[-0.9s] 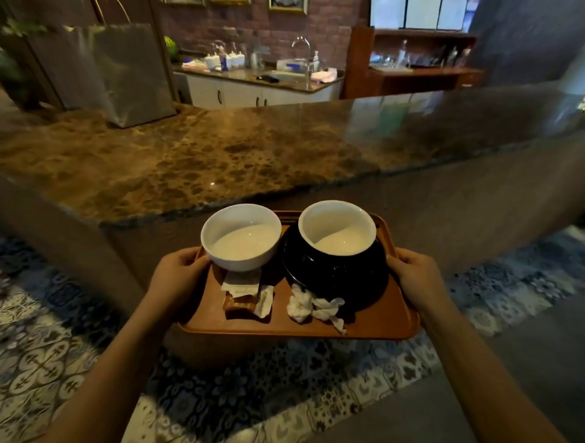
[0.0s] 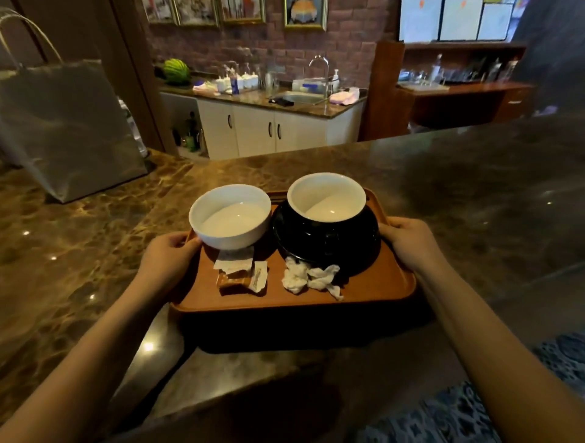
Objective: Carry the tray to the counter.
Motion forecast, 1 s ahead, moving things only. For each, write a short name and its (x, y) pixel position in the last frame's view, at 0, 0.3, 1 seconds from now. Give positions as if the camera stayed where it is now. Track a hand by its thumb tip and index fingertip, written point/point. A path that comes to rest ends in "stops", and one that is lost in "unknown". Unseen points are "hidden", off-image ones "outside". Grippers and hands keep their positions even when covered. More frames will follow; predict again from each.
orange tray with bowls and crumpled napkins: (291, 253) (285, 217) (282, 188)
left hand: (202, 232)/(209, 240) (211, 201)/(215, 217) (222, 180)/(220, 190)
right hand: (373, 219)/(370, 234) (350, 186)/(352, 203) (328, 165)/(329, 176)

